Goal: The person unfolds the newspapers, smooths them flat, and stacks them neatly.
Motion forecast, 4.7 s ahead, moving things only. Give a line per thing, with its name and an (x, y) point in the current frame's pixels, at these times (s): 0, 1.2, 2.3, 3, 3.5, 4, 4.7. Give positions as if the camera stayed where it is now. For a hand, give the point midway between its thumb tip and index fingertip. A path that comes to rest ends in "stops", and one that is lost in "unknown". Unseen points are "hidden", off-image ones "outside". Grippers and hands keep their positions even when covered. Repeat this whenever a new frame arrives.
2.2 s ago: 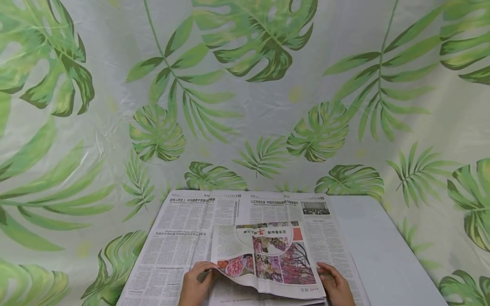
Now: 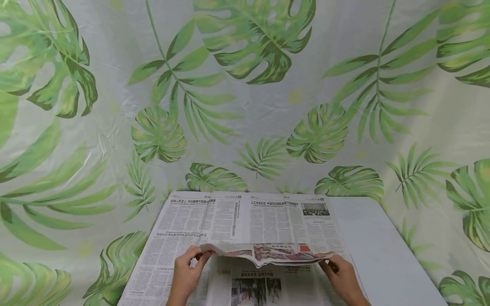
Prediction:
newspaper with red masthead and color photos: (266, 269) (267, 261) (264, 258) (264, 255) (264, 252) stops
left hand: (214, 252) (218, 238) (222, 243) (223, 248) (222, 249) (221, 245) (225, 252)
right hand: (319, 257) (320, 250) (313, 253) (312, 256) (314, 256) (316, 252) (314, 249)

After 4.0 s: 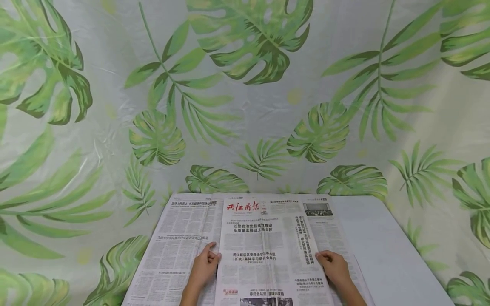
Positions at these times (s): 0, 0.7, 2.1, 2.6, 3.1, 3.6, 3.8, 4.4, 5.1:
left hand: (222, 247) (226, 255) (224, 256) (233, 255) (267, 261) (297, 267) (304, 269) (316, 276) (315, 277)
right hand: (319, 253) (317, 250) (319, 288) (318, 282) (317, 282) (315, 282) (315, 282) (313, 284) (312, 285)

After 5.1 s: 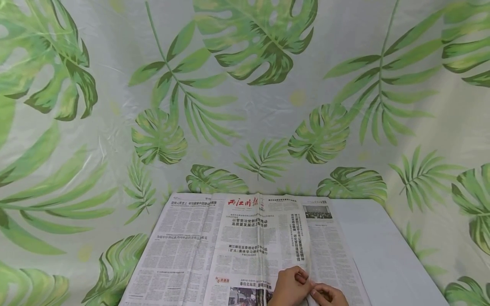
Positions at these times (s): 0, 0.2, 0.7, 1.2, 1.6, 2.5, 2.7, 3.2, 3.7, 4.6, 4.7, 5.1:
newspaper with red masthead and color photos: (262, 254) (262, 254) (261, 254) (261, 254) (261, 255) (261, 255) (262, 255) (265, 253) (273, 253) (281, 253) stops
left hand: (314, 279) (314, 282) (314, 283) (310, 280) (305, 275) (309, 284) (308, 280) (295, 267) (286, 259) (259, 252) (257, 252) (247, 252)
right hand: (311, 287) (312, 288) (313, 289) (315, 286) (311, 284) (310, 284) (312, 280) (314, 276) (320, 274) (331, 276) stops

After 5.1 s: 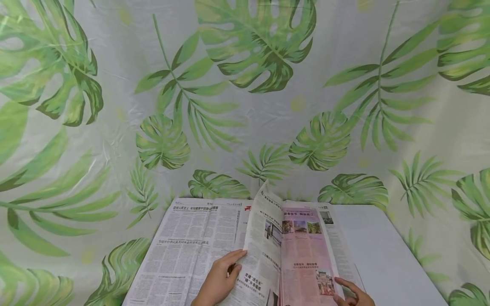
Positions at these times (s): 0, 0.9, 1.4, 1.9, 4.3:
newspaper with red masthead and color photos: (282, 257) (274, 256) (264, 257) (258, 256) (253, 256)
left hand: (248, 256) (217, 253) (200, 259) (186, 262) unknown
right hand: (335, 283) (342, 284) (345, 283) (351, 283) (349, 283)

